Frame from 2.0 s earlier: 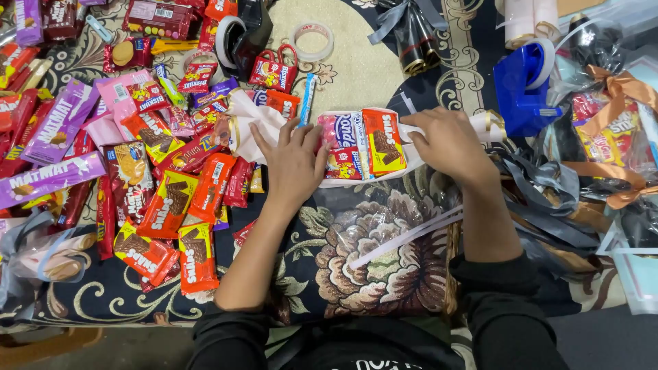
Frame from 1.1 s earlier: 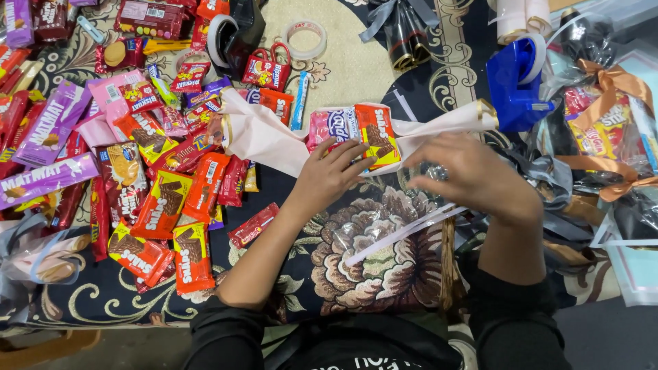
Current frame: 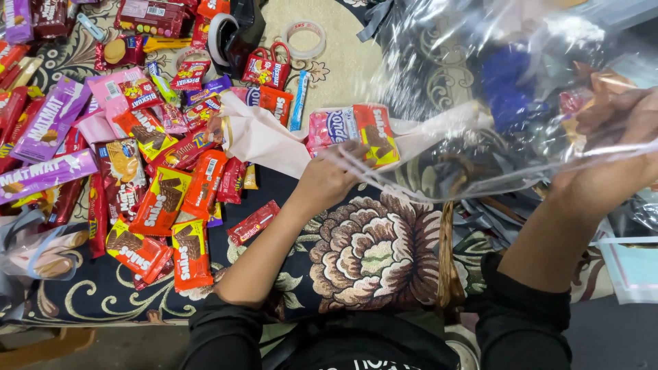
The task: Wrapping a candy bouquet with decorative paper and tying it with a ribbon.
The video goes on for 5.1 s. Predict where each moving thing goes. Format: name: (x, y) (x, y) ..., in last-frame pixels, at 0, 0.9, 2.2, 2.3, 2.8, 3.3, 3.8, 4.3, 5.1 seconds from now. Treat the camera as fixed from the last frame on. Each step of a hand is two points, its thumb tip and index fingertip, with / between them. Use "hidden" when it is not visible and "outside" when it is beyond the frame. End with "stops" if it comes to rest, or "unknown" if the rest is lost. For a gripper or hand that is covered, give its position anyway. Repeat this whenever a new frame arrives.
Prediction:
candy bundle in pale pink paper: (352, 139) (352, 143) (352, 141) (351, 142) (358, 148) (353, 167) stops
clear cellophane sheet with pale border: (488, 103) (350, 112) (343, 141) (344, 144) (355, 150) (353, 170) (356, 158) stops
left hand: (363, 175)/(374, 162) (239, 117)/(241, 93) (268, 182)/(283, 126) (271, 174)/(285, 119) (278, 152)/(281, 132) (277, 174)/(280, 178) (232, 76)/(230, 56) (279, 202)/(284, 156) (267, 187)/(220, 148)
right hand: (652, 97)/(612, 111) (414, 188)/(440, 203) (422, 166)/(427, 123) (415, 153)/(428, 123) (434, 142)/(439, 138) (425, 153)/(415, 161) (435, 139)/(443, 127) (426, 183)/(437, 135) (414, 193)/(426, 140)

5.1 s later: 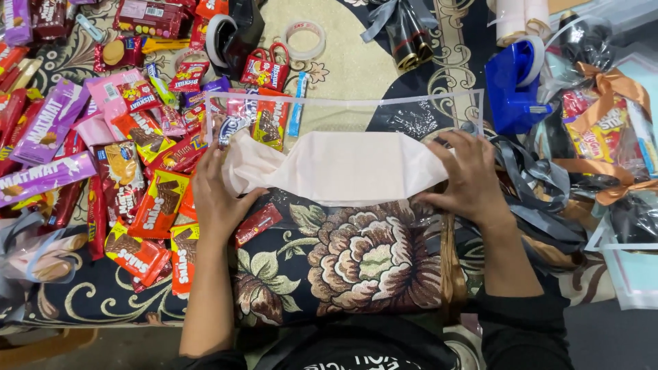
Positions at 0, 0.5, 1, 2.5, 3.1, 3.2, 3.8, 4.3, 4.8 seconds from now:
candy bundle in pale pink paper: (355, 168) (353, 166) (351, 163) (341, 160) (341, 161) (341, 160) stops
clear cellophane sheet with pale border: (352, 162) (351, 161) (350, 158) (339, 157) stops
left hand: (265, 188)/(217, 149) (328, 246)/(323, 223) (331, 236)/(326, 227) (399, 243)/(393, 211) (435, 257)/(422, 207) (437, 258)/(423, 208) (427, 252)/(424, 212) (316, 192)/(330, 164) (309, 121)/(314, 102)
right hand: (414, 196)/(426, 142) (369, 203)/(366, 168) (367, 199)/(363, 165) (363, 198)/(349, 168) (378, 194)/(357, 162) (376, 193)/(356, 162) (373, 203)/(355, 158) (367, 191)/(357, 159) (367, 118)/(364, 103)

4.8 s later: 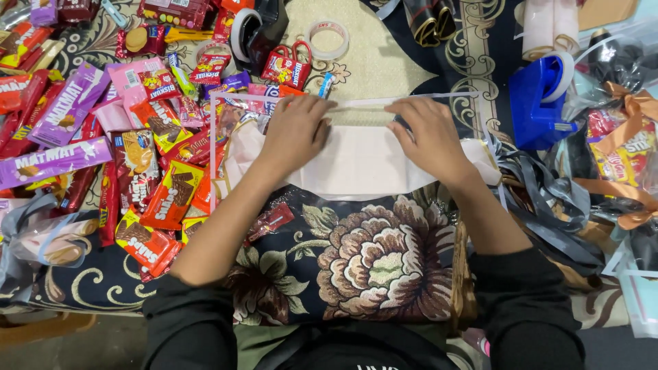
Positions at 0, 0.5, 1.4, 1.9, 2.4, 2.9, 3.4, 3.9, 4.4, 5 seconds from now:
left hand: (328, 125)/(334, 106) (320, 111)/(325, 103) (338, 144)/(325, 127) (356, 156)/(352, 133) (356, 156)/(352, 135) (356, 156)/(352, 136) (356, 156)/(352, 135) (354, 155)/(352, 129) (355, 156)/(346, 130) (355, 155)/(345, 131)
right hand: (388, 126)/(386, 110) (389, 110)/(386, 108) (401, 139)/(404, 132) (410, 133)/(416, 133) (595, 94)/(592, 109) (579, 97)/(571, 113) (558, 136)/(557, 154) (495, 146)/(500, 115) (364, 123)/(366, 111) (363, 136)/(357, 129)

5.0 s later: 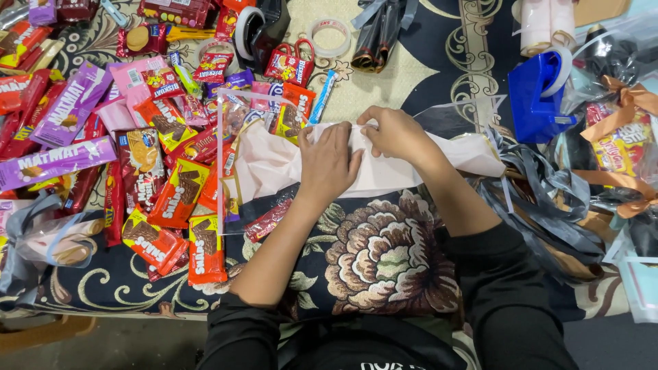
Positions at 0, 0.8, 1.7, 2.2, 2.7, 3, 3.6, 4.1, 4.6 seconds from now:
left hand: (361, 149)/(350, 126) (358, 149)/(351, 124) (365, 237)/(358, 231) (337, 228)/(342, 219) (330, 203)/(330, 199) (333, 193)/(329, 192) (344, 191)/(346, 183) (350, 182)/(347, 184) (352, 181)/(345, 185)
right hand: (369, 130)/(362, 123) (375, 158)/(368, 140) (355, 195)/(338, 192) (367, 229)/(371, 214) (398, 201)/(400, 197) (401, 190)/(405, 176) (403, 185)/(407, 182) (441, 172)/(454, 170) (573, 96)/(571, 105)

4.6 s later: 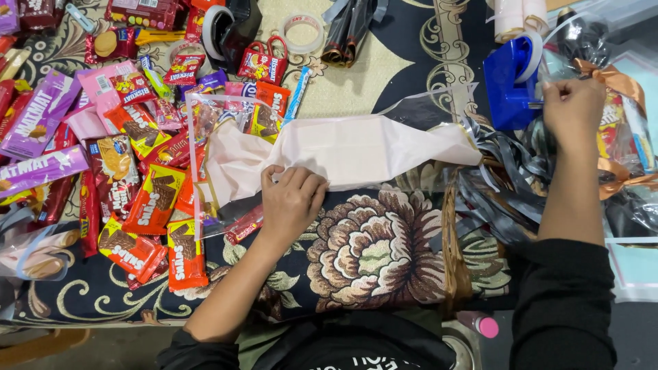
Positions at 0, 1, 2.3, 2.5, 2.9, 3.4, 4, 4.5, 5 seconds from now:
candy bundle in pale pink paper: (338, 151) (335, 152) (335, 154) (335, 154) (334, 153) (334, 153) (334, 153) (336, 153) (347, 174)
clear cellophane sheet with pale border: (338, 152) (335, 154) (333, 156) (334, 156) (333, 154) (333, 154) (334, 154) (335, 155) (345, 177)
left hand: (325, 179)/(319, 184) (324, 180)/(317, 185) (322, 182)/(317, 184) (322, 182)/(317, 183) (322, 182)/(318, 178) (321, 183)/(318, 161) (318, 186)/(317, 167) (315, 139)/(316, 125) (329, 163)/(330, 138)
right hand: (546, 83)/(545, 91) (543, 122)/(549, 130) (336, 199)/(336, 195) (337, 187)/(336, 186) (336, 182)/(344, 159) (336, 184)/(334, 176) (332, 189)/(318, 164) (387, 216)/(388, 216) (398, 165)/(405, 151)

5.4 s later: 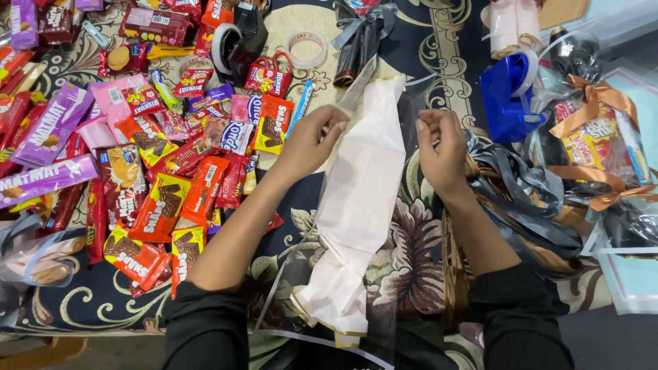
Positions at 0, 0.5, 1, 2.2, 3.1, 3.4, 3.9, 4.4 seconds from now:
candy bundle in pale pink paper: (361, 195) (360, 208) stops
left hand: (347, 122)/(343, 127) (352, 127)/(350, 133) (361, 127)/(360, 122) (347, 123)/(342, 103) (354, 136)/(338, 139) (351, 142)/(345, 142) (350, 148)/(344, 146) (349, 148)/(345, 144)
right hand: (424, 119)/(424, 113) (388, 116)/(382, 120) (374, 119)/(370, 116) (364, 147)/(363, 145) (362, 143)/(362, 148) (369, 111)/(360, 108) (364, 108)/(366, 106) (366, 102)/(373, 101)

